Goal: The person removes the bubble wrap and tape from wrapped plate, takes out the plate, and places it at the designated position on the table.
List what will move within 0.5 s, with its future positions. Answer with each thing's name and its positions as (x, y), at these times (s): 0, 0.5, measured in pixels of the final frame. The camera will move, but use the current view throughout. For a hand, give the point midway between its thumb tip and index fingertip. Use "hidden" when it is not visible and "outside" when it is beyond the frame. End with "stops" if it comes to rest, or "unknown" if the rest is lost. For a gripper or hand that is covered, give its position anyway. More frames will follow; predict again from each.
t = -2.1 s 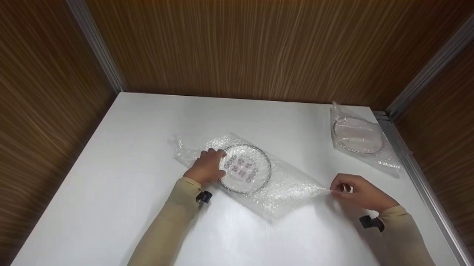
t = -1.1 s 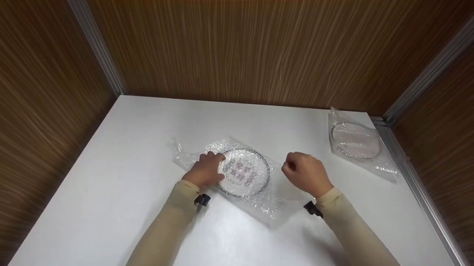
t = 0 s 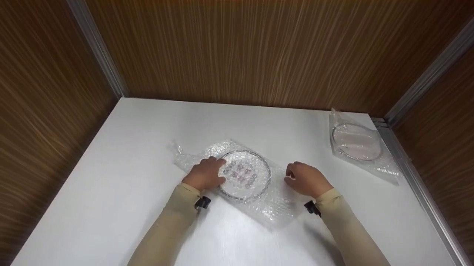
right hand: (291, 177) (259, 194)

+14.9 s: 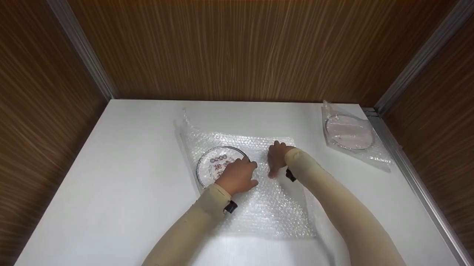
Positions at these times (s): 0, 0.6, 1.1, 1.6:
left hand: (259, 175) (259, 175) (257, 173) (252, 168)

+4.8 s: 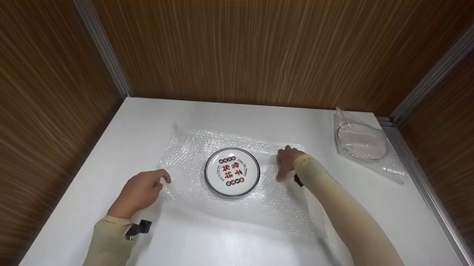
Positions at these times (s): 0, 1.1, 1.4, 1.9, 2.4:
left hand: (169, 181) (161, 198) (161, 203) (192, 175) (212, 176)

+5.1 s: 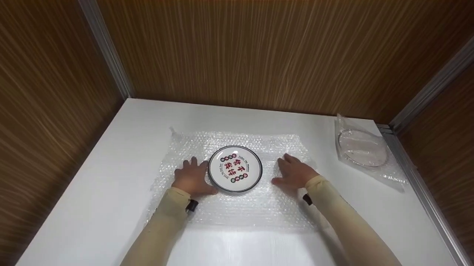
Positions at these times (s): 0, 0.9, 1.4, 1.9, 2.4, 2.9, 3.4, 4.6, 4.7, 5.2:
white plate with dark rim and red characters: (235, 169) (235, 169) (235, 169) (235, 169) (236, 169) (237, 170) (237, 170) (238, 170) (238, 171) (264, 170)
right hand: (280, 169) (281, 173) (272, 167) (263, 173) (263, 175) (265, 176) (264, 176) (265, 176) (266, 176) (294, 172)

